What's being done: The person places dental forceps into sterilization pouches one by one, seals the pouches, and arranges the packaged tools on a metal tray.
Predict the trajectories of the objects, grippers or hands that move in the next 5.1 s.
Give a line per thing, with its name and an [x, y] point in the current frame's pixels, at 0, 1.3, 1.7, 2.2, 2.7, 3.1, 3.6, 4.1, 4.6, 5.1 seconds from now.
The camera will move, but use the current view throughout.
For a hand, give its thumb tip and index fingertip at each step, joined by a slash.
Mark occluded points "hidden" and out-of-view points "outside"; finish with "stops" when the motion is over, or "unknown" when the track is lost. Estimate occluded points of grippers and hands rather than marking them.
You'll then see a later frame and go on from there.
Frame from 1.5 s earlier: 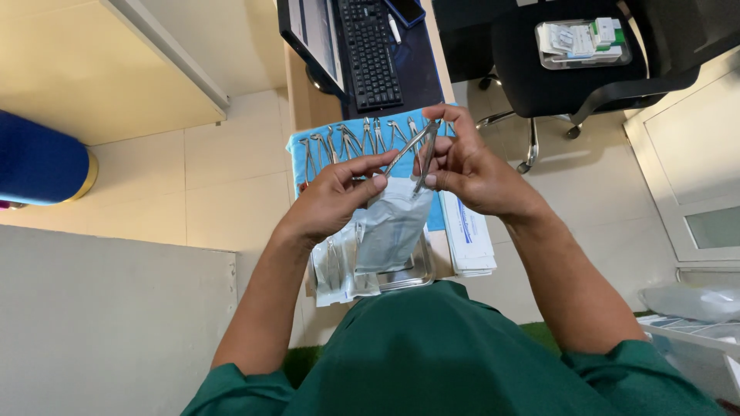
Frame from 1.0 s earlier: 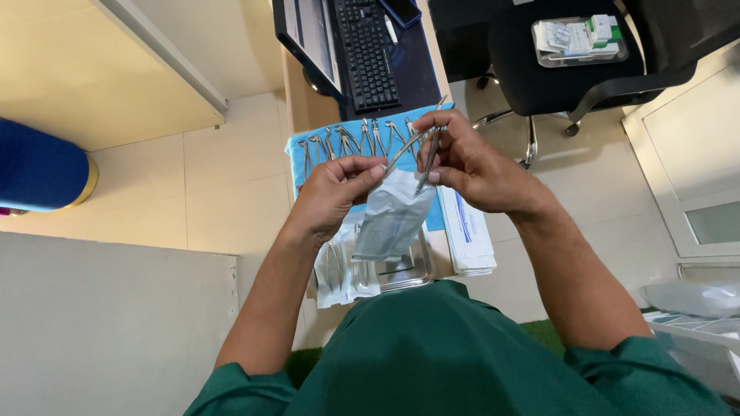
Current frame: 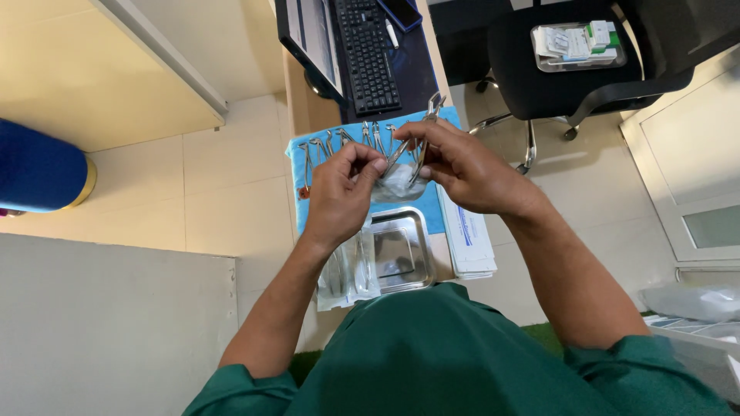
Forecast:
small steel dental forceps: [417, 141] [401, 138] [389, 176] [392, 180] [404, 163] [412, 173] [413, 197] [405, 193] [396, 194] [391, 206]
white sterilization pouch: [397, 185] [387, 202] [382, 193] [387, 189] [404, 168] [408, 176] [414, 183] [410, 175] [396, 175] [393, 189]
left hand: [382, 162]/[380, 164] [374, 142]/[375, 147] [368, 137]/[370, 139] [357, 133]/[370, 135] [386, 177]/[411, 175] [391, 177]/[411, 183] [399, 174]/[431, 179] [401, 177]/[416, 173] [384, 151]/[397, 155] [377, 149]/[389, 145]
right hand: [422, 173]/[397, 137] [422, 156]/[410, 93] [436, 147]/[401, 149] [405, 157]/[405, 148] [417, 120]/[417, 115] [426, 152]/[426, 133] [429, 162]/[431, 154] [425, 133]/[421, 97] [409, 143]/[404, 139] [409, 142]/[401, 141]

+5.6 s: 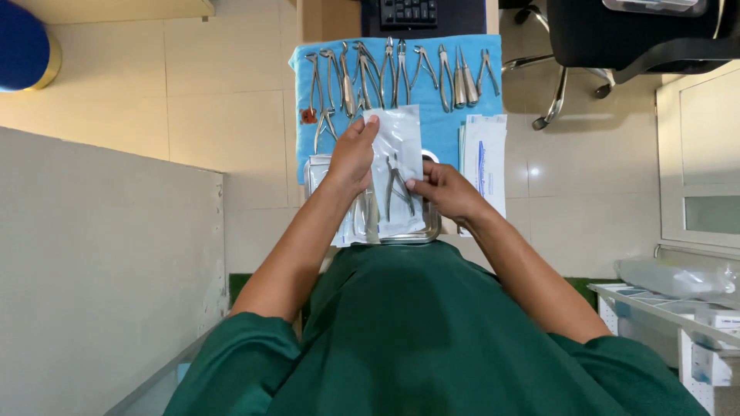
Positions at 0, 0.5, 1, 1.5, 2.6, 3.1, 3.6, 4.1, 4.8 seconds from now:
small steel dental forceps: [397, 185] [397, 202] [392, 210] [407, 192] [418, 191] [423, 192] [404, 204] [395, 199] [396, 195]
white sterilization pouch: [394, 171] [398, 198] [397, 197] [415, 174] [422, 172] [424, 169] [406, 189] [397, 200] [398, 194]
left hand: [374, 120]/[384, 119] [367, 181]/[366, 175] [393, 163]/[394, 165] [407, 153]/[413, 161] [417, 158]/[413, 160] [411, 139]/[421, 143] [381, 140]/[383, 148] [387, 229]/[389, 208] [389, 232]/[393, 198]
right hand: [408, 184]/[399, 178] [404, 204]/[401, 201] [408, 197]/[404, 190] [435, 156]/[428, 162] [426, 161]/[441, 143] [450, 149]/[445, 142] [413, 196]/[405, 192] [402, 196]/[404, 196] [408, 189]/[417, 186]

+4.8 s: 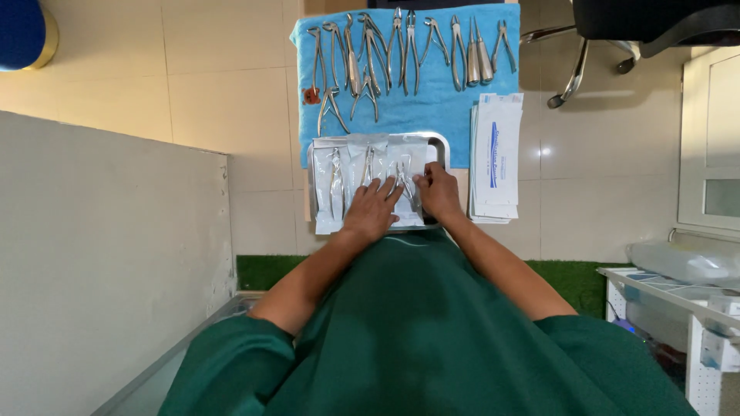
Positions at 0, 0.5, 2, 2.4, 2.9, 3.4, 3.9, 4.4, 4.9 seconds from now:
small steel dental forceps: [404, 183] [401, 183] [394, 185] [396, 184] [413, 167] stops
white sterilization pouch: [406, 181] [405, 177] [393, 175] [398, 174] [440, 179] stops
white sterilization pouch: [498, 155] [498, 155] [498, 155] [498, 155] [498, 155] [498, 155] [550, 129] [570, 127] [566, 101]
left hand: [395, 221]/[400, 185] [394, 212]/[389, 180] [344, 177]/[334, 162] [348, 177]/[344, 156] [400, 165]/[398, 161] [552, 174]/[558, 176] [571, 158]/[578, 163] [471, 129]/[460, 126] [493, 113]/[491, 105]
right hand: [416, 176]/[426, 173] [405, 188]/[415, 172] [399, 188]/[409, 175] [402, 186]/[422, 174] [483, 145]/[493, 144] [504, 102]/[518, 76] [489, 109]/[495, 90] [516, 102]/[517, 102] [520, 89]/[525, 76]

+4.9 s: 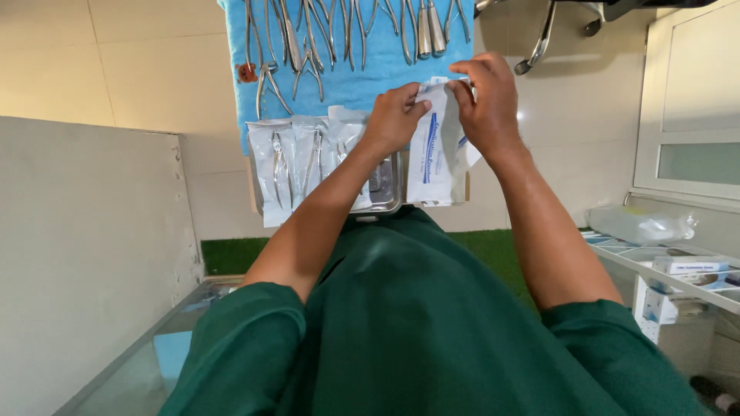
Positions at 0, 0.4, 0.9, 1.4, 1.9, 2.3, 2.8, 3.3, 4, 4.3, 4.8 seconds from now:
white sterilization pouch: [434, 143] [407, 126] [357, 135] [368, 142] [383, 82] [398, 98] [390, 90] [375, 92] [357, 80] [355, 66] [372, 136]
white sterilization pouch: [467, 144] [454, 138] [452, 132] [432, 181] stops
left hand: [430, 106]/[428, 96] [394, 90]/[389, 73] [346, 96]/[339, 85] [368, 104]/[361, 86] [378, 123]/[384, 83] [400, 130]/[392, 101] [393, 112]/[394, 108] [369, 96]/[389, 100] [393, 119]/[387, 119] [391, 123]/[382, 120] [391, 157]/[384, 83]
right hand: [450, 83]/[454, 69] [475, 98]/[479, 99] [434, 124]/[491, 90] [415, 93]/[418, 77] [408, 90]/[404, 92] [418, 105]/[416, 104] [399, 104]/[407, 92] [395, 111]/[394, 92] [399, 104]/[402, 102] [398, 106]/[400, 91] [410, 126]/[393, 114]

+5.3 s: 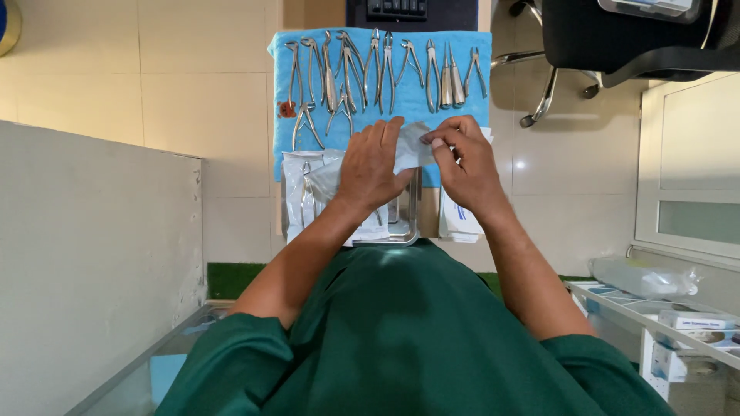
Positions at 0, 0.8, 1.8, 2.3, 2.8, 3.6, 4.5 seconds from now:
white sterilization pouch: [382, 159] [328, 180] [251, 169] [238, 128] [239, 123] [232, 135] [294, 156]
curved steel dental forceps: [304, 124] [304, 124] [304, 124] [304, 124] [307, 125] [309, 121] [363, 104]
left hand: [411, 173]/[403, 120] [388, 184]/[385, 142] [315, 167]/[298, 124] [263, 133]/[225, 116] [266, 121]/[234, 116] [256, 133]/[224, 129] [318, 136]/[304, 112]
right hand: [435, 143]/[426, 140] [389, 175]/[384, 171] [298, 109]/[304, 153] [293, 87]/[298, 93] [274, 106]/[279, 91] [271, 114]/[293, 96] [330, 107]/[325, 79]

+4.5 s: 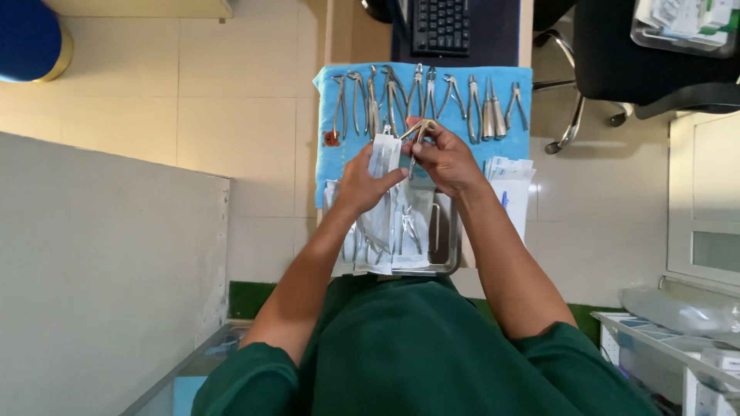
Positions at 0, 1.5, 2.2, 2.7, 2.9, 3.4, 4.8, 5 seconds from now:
white sterilization pouch: [379, 191] [463, 164] [454, 174] [470, 194] [471, 198] [462, 207] [446, 202] [447, 205]
curved steel dental forceps: [419, 136] [524, 113] [501, 114] [498, 116] [498, 118] [499, 121] [479, 115] [478, 117]
left hand: [406, 173]/[390, 150] [493, 175]/[477, 135] [502, 174]/[488, 134] [512, 162]/[490, 145] [500, 152]/[492, 146] [491, 151]/[484, 155] [474, 129]/[482, 143] [476, 130]/[486, 142]
right hand: [415, 146]/[410, 121] [551, 112]/[565, 106] [523, 118]/[537, 112] [512, 128]/[542, 86] [516, 127]/[543, 90] [513, 131]/[538, 99] [503, 145]/[513, 83] [507, 162]/[516, 87]

